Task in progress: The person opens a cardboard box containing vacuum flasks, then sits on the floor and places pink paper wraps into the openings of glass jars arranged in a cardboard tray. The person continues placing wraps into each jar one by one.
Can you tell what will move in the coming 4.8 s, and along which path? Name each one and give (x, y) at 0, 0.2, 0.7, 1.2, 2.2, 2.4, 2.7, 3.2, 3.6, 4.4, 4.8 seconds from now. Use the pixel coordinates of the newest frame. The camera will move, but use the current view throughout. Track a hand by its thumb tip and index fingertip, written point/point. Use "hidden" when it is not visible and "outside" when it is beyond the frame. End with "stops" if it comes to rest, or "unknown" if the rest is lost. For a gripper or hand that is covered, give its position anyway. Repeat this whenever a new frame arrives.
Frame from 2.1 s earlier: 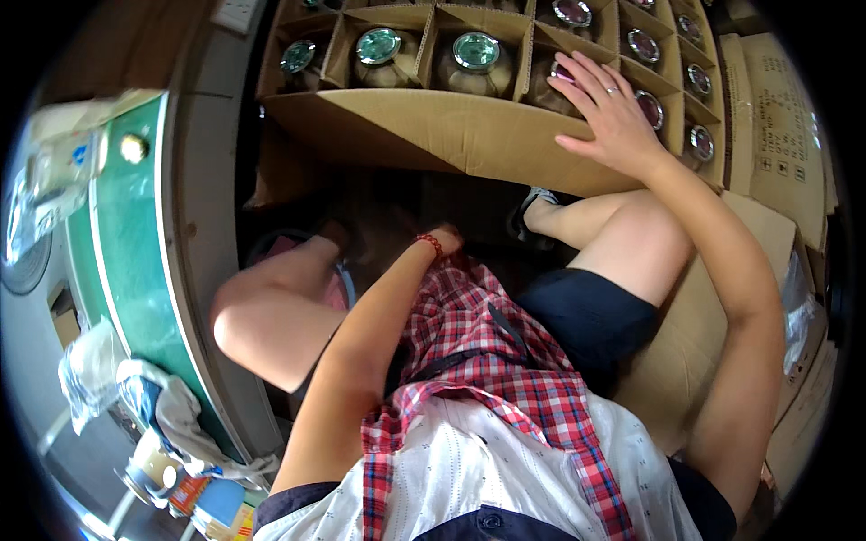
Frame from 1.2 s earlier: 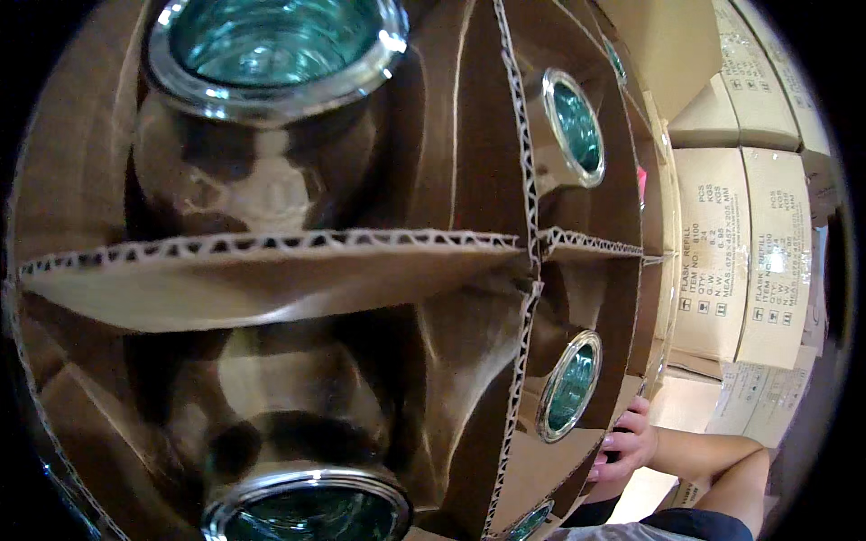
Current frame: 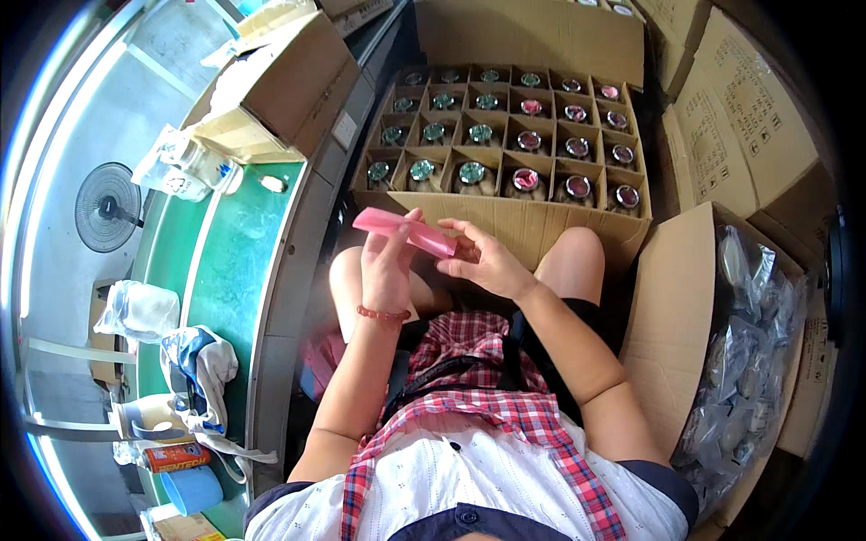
stack of pink paper sheets: hidden hidden hidden hidden hidden hidden hidden hidden hidden (361, 238) (408, 119)
pink paper sheet: (405, 231) (430, 232) (561, 93) (537, 79) hidden hidden hidden hidden hidden hidden hidden
left hand: (403, 230)/(408, 218) (432, 231)/(434, 216) (465, 235)/(476, 242) (433, 134)/(429, 129) (421, 331)/(424, 335) (437, 325)/(435, 327) (364, 341)/(353, 348) (379, 352)/(369, 354) (348, 367)/(338, 368) (364, 253)/(367, 230) (419, 127)/(425, 120)
right hand: (447, 264)/(442, 230) (455, 245)/(448, 231) (573, 97)/(570, 89) (543, 70)/(544, 71) (559, 176)/(553, 165) (554, 183)/(548, 173) (582, 202)/(578, 191) (626, 249)/(627, 241) (599, 229)/(599, 224) (375, 200)/(357, 192) (515, 80)/(512, 76)

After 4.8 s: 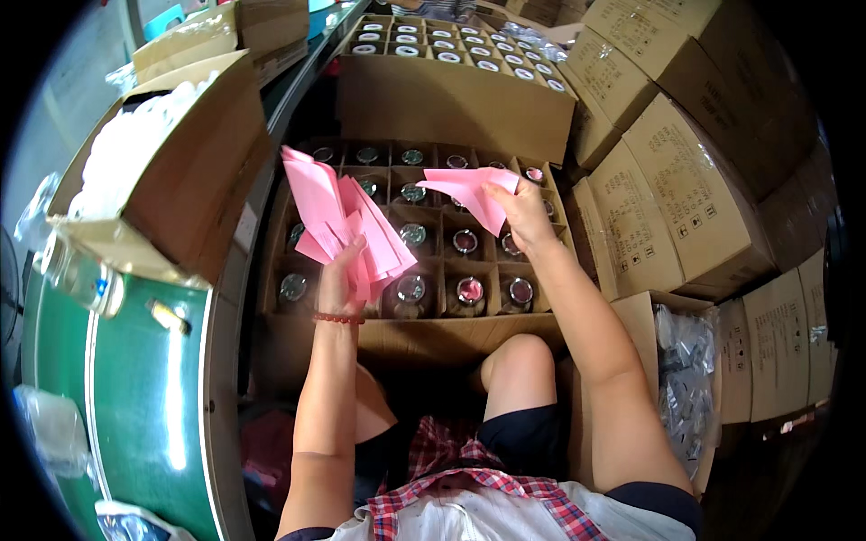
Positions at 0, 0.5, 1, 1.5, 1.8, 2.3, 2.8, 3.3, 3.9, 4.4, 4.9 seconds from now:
stack of pink paper sheets: (344, 225) (332, 199) (330, 195) (331, 193) (331, 192) (339, 195) (366, 189) (340, 204) (344, 197) (342, 205) (323, 201)
pink paper sheet: (474, 191) (432, 151) (410, 164) (412, 158) (418, 162) hidden hidden hidden hidden hidden hidden
pink paper sheet: hidden hidden hidden hidden hidden hidden hidden (389, 145) (377, 169) (386, 179) (417, 186)
left hand: (362, 240)/(362, 225) (346, 211)/(336, 205) (344, 207)/(332, 203) (338, 203)/(332, 200) (339, 205)/(331, 201) (348, 209)/(336, 205) (368, 209)/(353, 197) (340, 204)/(340, 199) (343, 196)/(344, 188) (336, 204)/(337, 201) (310, 203)/(315, 199)
right hand: (484, 186)/(478, 178) (445, 140)/(438, 133) (414, 161)/(415, 152) (412, 164)/(412, 160) (414, 159)/(416, 152) (415, 176)/(409, 155) (380, 145)/(378, 131) (410, 126)/(403, 126) (398, 155)/(410, 168) (402, 182)/(401, 166) (430, 176)/(421, 176)

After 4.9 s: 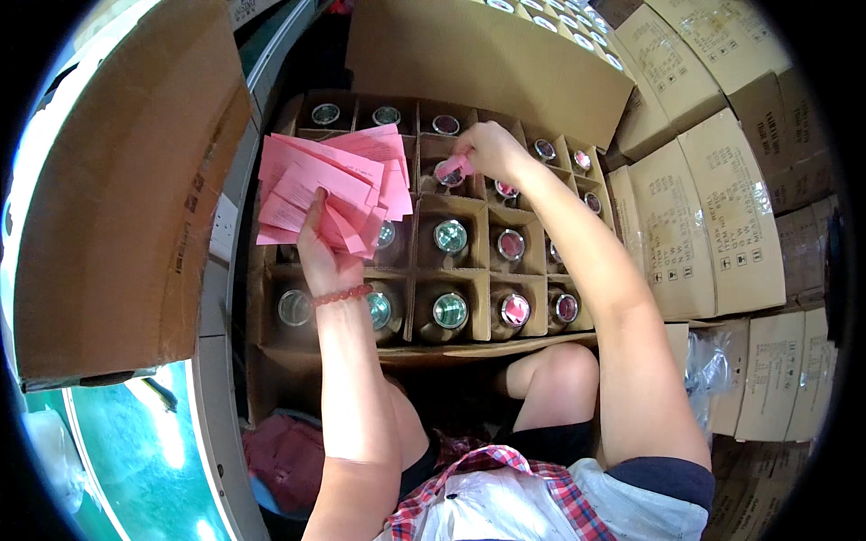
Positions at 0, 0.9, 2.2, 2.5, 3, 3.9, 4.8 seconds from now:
stack of pink paper sheets: (332, 189) (325, 193) (346, 188) (337, 193) (343, 202) (327, 197) (317, 200)
pink paper sheet: hidden hidden (405, 166) (451, 142) (437, 183) (485, 228) (445, 231)
left hand: (312, 195)/(319, 185) (310, 197)/(312, 182) (339, 192)/(334, 174) (329, 196)/(328, 179) (339, 200)/(341, 177) (307, 196)/(311, 183) (292, 202)/(293, 187)
right hand: (473, 156)/(460, 153) (446, 168)/(441, 154) (435, 154)/(430, 149) (499, 133)/(490, 123) (461, 154)/(481, 156) (515, 206)/(500, 195) (457, 230)/(448, 219)

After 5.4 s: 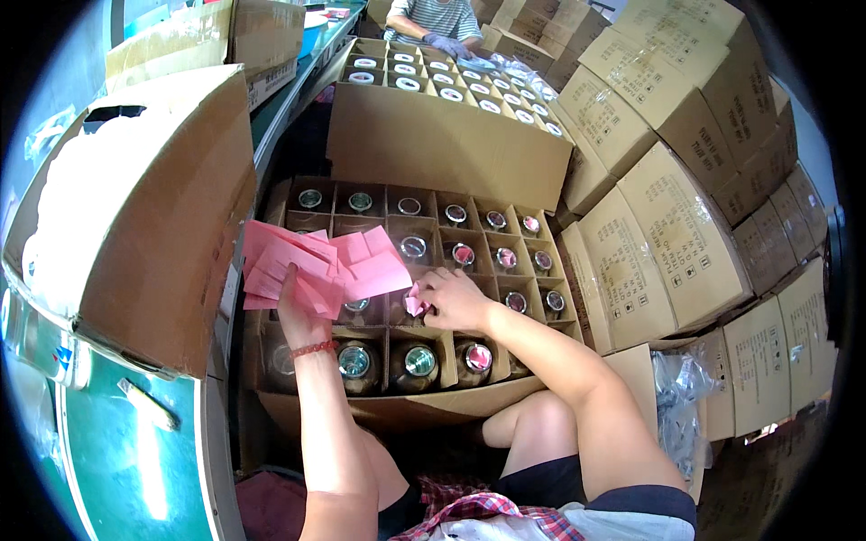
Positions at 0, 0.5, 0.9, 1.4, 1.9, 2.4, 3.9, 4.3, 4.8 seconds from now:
stack of pink paper sheets: (314, 268) (323, 265) (307, 296) (292, 377) (275, 382) (287, 383) (266, 382) (264, 381) (287, 373)
pink paper sheet: hidden hidden (433, 307) (415, 360) (417, 362) (418, 360) hidden hidden hidden
left hand: (291, 268)/(295, 253) (311, 264)/(308, 254) (314, 295)/(305, 282) (282, 381)/(283, 366) (268, 385)/(269, 369) (280, 387)/(281, 369) (264, 387)/(265, 371) (264, 384)/(266, 369) (286, 377)/(287, 363)
right hand: (432, 312)/(424, 302) (431, 272)/(423, 259) (449, 305)/(438, 296) (421, 354)/(429, 350) (429, 361)/(422, 348) (427, 366)/(417, 341) (352, 355)/(359, 344) (358, 371)/(356, 353) (359, 347)/(357, 349)

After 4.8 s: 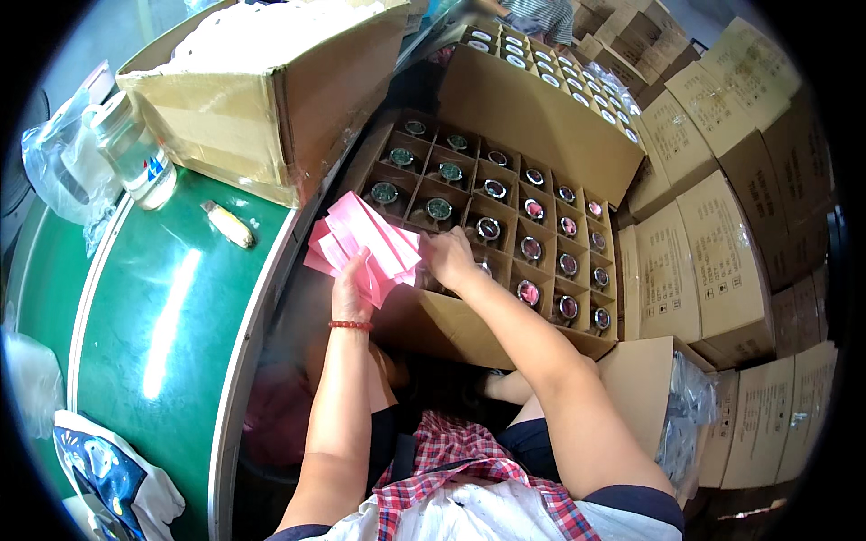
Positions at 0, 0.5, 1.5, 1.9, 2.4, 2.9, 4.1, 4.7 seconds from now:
stack of pink paper sheets: (363, 248) (369, 243) (362, 242) (365, 242) (371, 204) (387, 204) (385, 203) (402, 202)
left hand: (362, 249)/(365, 241) (367, 250)/(369, 240) (361, 245)/(365, 241) (365, 245)/(369, 238) (365, 210)/(364, 202) (383, 208)/(384, 202) (392, 204)/(388, 199) (405, 205)/(402, 198)
right hand: (430, 251)/(426, 254) (435, 230)/(417, 236) (465, 201)/(465, 201) (441, 203)/(442, 198) (435, 220)/(438, 211) (447, 189)/(440, 185) (456, 158)/(457, 158) (455, 180)/(450, 158)

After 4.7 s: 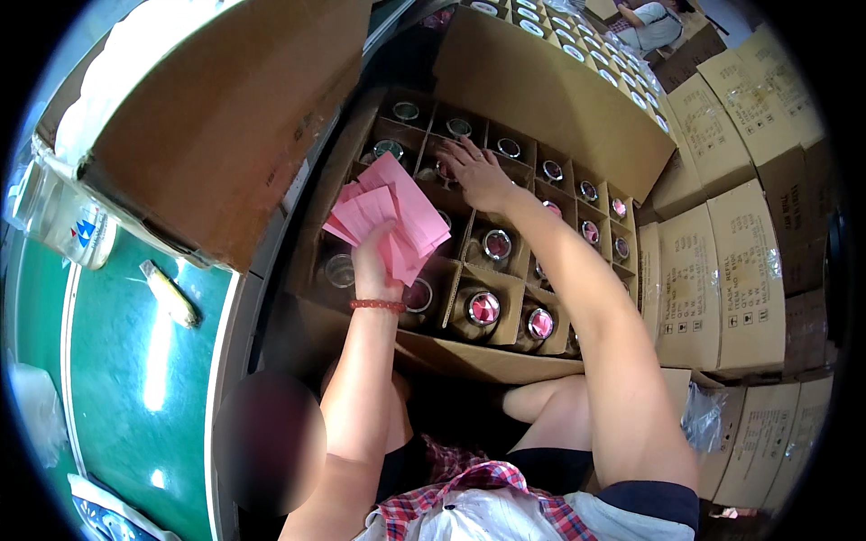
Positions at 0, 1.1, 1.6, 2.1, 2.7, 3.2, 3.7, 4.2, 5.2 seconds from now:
stack of pink paper sheets: (388, 216) (407, 222) (415, 222) (412, 223) (389, 219) (404, 230) (407, 234) stops
pink paper sheet: hidden (463, 148) (484, 125) (477, 124) (466, 122) stops
pink paper sheet: hidden hidden hidden hidden hidden (444, 133) (399, 110) hidden hidden
left hand: (391, 222)/(388, 210) (399, 214)/(399, 207) (407, 217)/(403, 209) (408, 220)/(405, 212) (379, 217)/(381, 209) (398, 220)/(404, 215) (400, 226)/(408, 221) (412, 222)/(418, 218) (414, 226)/(416, 220)
right hand: (455, 179)/(449, 150) (477, 154)/(476, 154) (492, 119)/(492, 118) (458, 129)/(461, 120) (454, 134)/(444, 132) (466, 142)/(457, 126) (400, 108)/(412, 102) (402, 105)/(405, 99) (427, 123)/(427, 104)

